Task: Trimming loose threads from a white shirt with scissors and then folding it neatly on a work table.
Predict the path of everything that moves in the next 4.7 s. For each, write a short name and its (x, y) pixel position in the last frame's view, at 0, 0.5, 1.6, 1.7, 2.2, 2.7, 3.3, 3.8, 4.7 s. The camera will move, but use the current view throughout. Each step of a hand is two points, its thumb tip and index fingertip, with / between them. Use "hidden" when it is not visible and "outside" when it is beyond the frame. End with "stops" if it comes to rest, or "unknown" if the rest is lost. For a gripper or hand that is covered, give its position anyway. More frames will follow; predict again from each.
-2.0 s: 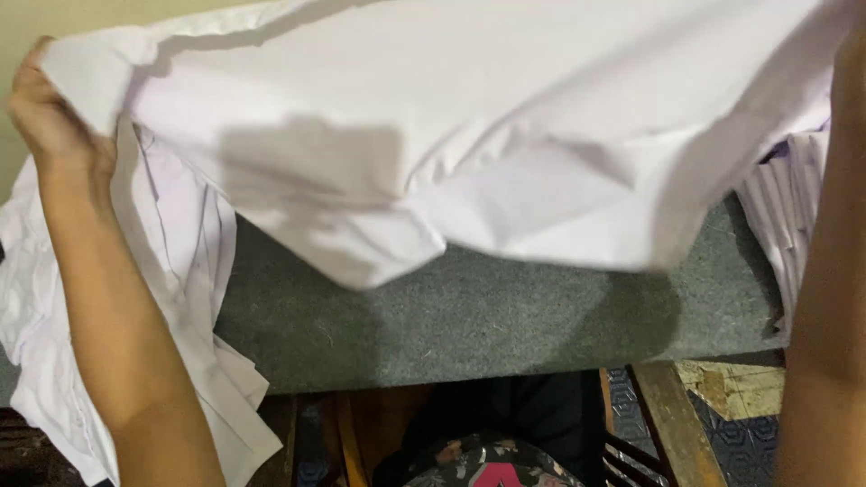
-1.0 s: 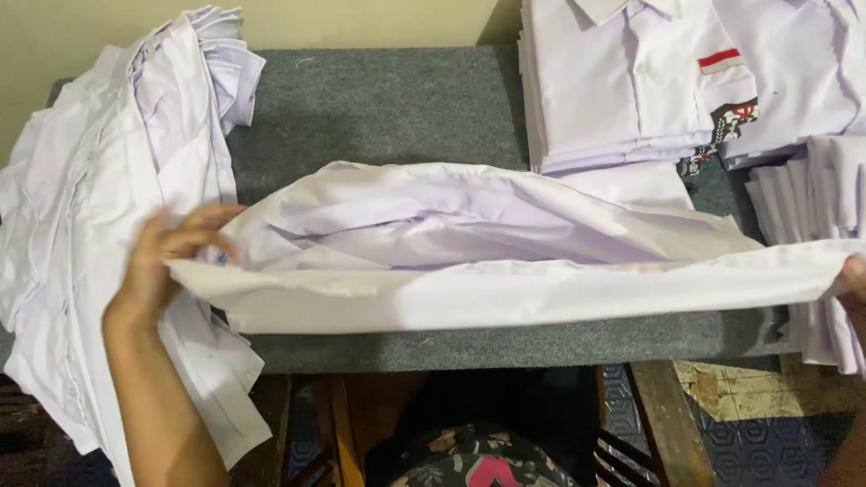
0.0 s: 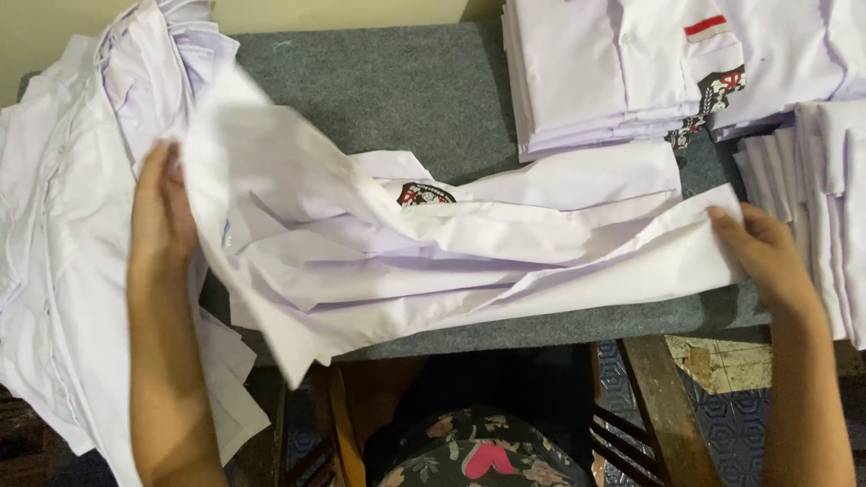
white short-sleeved shirt with badge: (447, 250) (450, 255) (434, 217) (435, 209) (440, 230) (437, 230) (444, 213) (447, 199) (469, 190)
left hand: (162, 151)/(186, 153) (193, 132)/(222, 138) (158, 46)/(151, 21) (149, 22)/outside (214, 213)/(253, 182) (237, 140)/(244, 124) (239, 158)/(269, 110) (210, 21)/(174, 54) (180, 200)/(202, 155)
right hand: (715, 216)/(706, 228) (671, 169)/(675, 192) (721, 71)/(740, 60) (726, 58)/(755, 38) (711, 105)/(696, 98) (659, 165)/(695, 164) (639, 157)/(659, 114) (715, 9)/(729, 1) (700, 125)/(701, 116)

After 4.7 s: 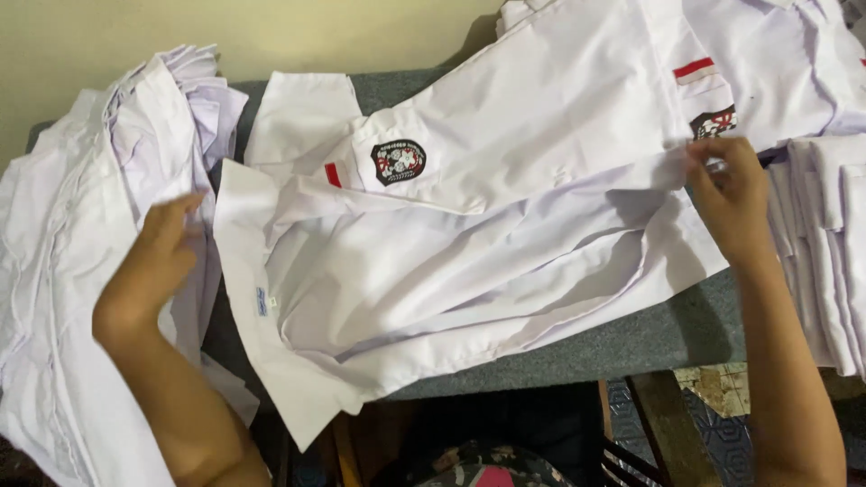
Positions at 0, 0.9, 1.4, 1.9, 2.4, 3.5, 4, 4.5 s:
white short-sleeved shirt with badge: (467, 223) (476, 226) (472, 226) (476, 222) (465, 234) (448, 243) (455, 247) (444, 233)
left hand: (179, 246)/(202, 199) (257, 282)/(242, 304) (280, 376)/(267, 329) (284, 333)/(265, 320) (199, 317)/(201, 292) (230, 420)/(237, 406) (275, 373)/(240, 303) (179, 274)/(166, 261)
right hand: (693, 160)/(693, 150) (722, 248)/(714, 250) (703, 277)/(721, 259) (729, 278)/(728, 271) (797, 243)/(785, 225) (695, 322)/(685, 317) (684, 290)/(678, 304) (680, 278)/(679, 279)

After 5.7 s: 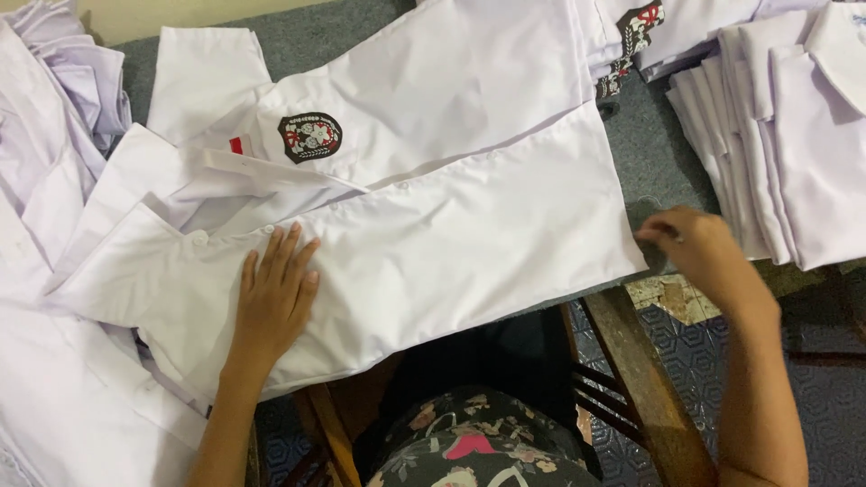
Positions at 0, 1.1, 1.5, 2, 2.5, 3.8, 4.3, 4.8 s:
white short-sleeved shirt with badge: (372, 196) (396, 190) (404, 190) (401, 196) (403, 188) (412, 178) (403, 182) (402, 179)
left hand: (312, 277)/(317, 241) (215, 367)/(202, 378) (172, 380)/(160, 371) (148, 137)/(145, 132) (191, 97)/(167, 107) (298, 133)/(282, 148) (284, 120)/(276, 129) (214, 163)/(213, 136)
right hand: (656, 231)/(642, 232) (670, 238)/(694, 247) (668, 263)/(687, 266) (610, 62)/(614, 63) outside (559, 122)/(570, 132) (553, 149)/(560, 123) (603, 88)/(600, 75)

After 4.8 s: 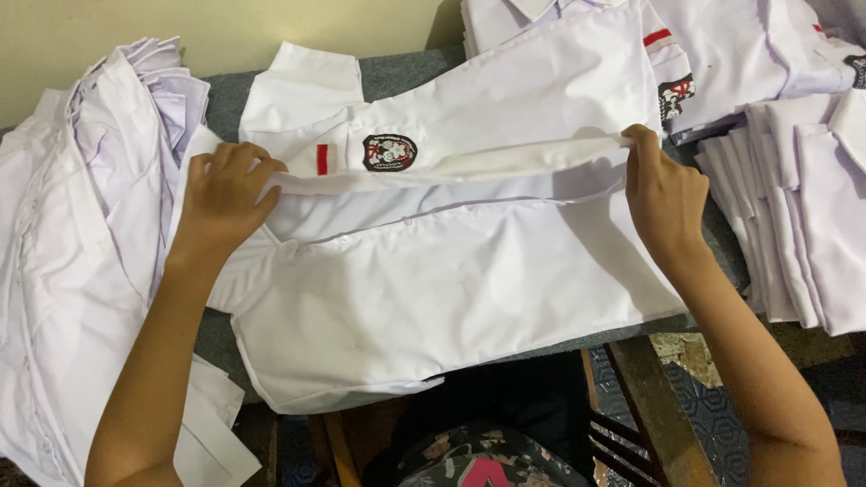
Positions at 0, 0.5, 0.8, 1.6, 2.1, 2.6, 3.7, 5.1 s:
left hand: (276, 189)/(279, 166) (270, 254)/(267, 229) (279, 233)/(267, 200) (252, 271)/(267, 253) (258, 321)/(232, 288) (224, 325)/(213, 314) (256, 379)/(216, 360) (266, 120)/(232, 130)
right hand: (637, 149)/(635, 137) (641, 158)/(627, 145) (634, 173)/(622, 153) (628, 170)/(638, 154) (652, 216)/(670, 205) (667, 233)/(690, 262) (682, 302)/(701, 309) (640, 3)/(650, 15)

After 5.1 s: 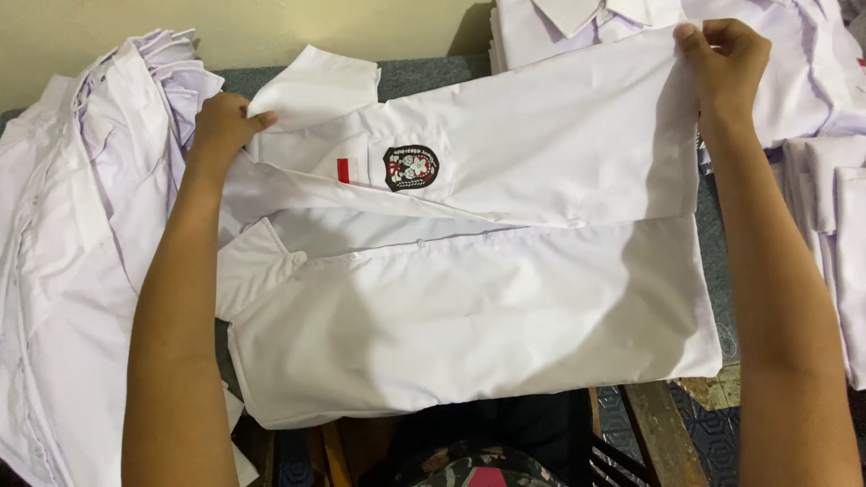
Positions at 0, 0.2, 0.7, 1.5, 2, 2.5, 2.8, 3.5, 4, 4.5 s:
white short-sleeved shirt with badge: (460, 237) (458, 237) (440, 248) stops
left hand: (276, 118)/(241, 127) (272, 125)/(246, 141) (330, 265)/(333, 257) (366, 316)/(350, 265) (365, 316)/(352, 266) (400, 334)/(395, 290) (435, 366)/(429, 315) stops
right hand: (679, 26)/(687, 40) (672, 25)/(680, 34) (574, 161)/(574, 147) (431, 311)/(428, 272) (581, 299)/(584, 261) (503, 333)/(497, 295) (446, 368)/(438, 322) (630, 292)/(648, 248) (584, 288)/(590, 246) (644, 248)/(669, 224)

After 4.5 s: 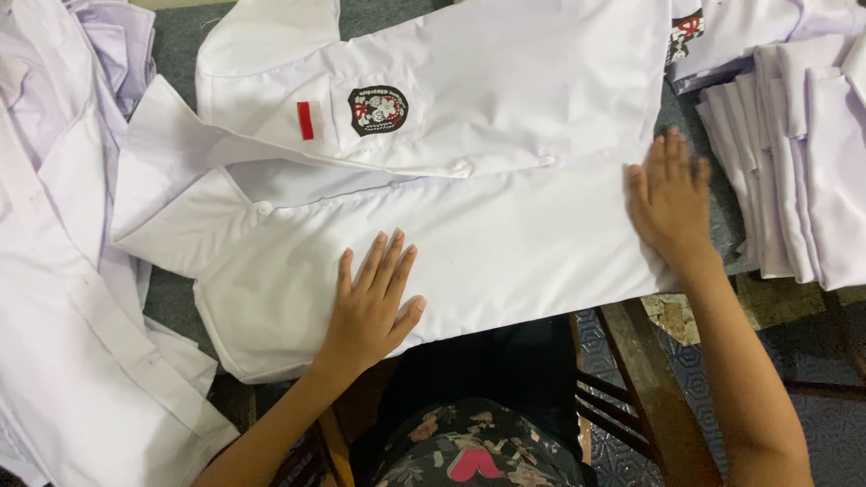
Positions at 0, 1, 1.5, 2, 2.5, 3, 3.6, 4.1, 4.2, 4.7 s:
left hand: (424, 300)/(415, 250) (347, 257)/(342, 218) (418, 266)/(415, 222) (464, 271)/(458, 227) stops
right hand: (630, 166)/(653, 143) (485, 266)/(488, 211) (480, 243)/(482, 203) (471, 269)/(467, 227) (615, 224)/(641, 198) (542, 258)/(542, 225) (632, 230)/(665, 215) (644, 229)/(669, 214) (655, 228)/(691, 210) (644, 228)/(663, 214)

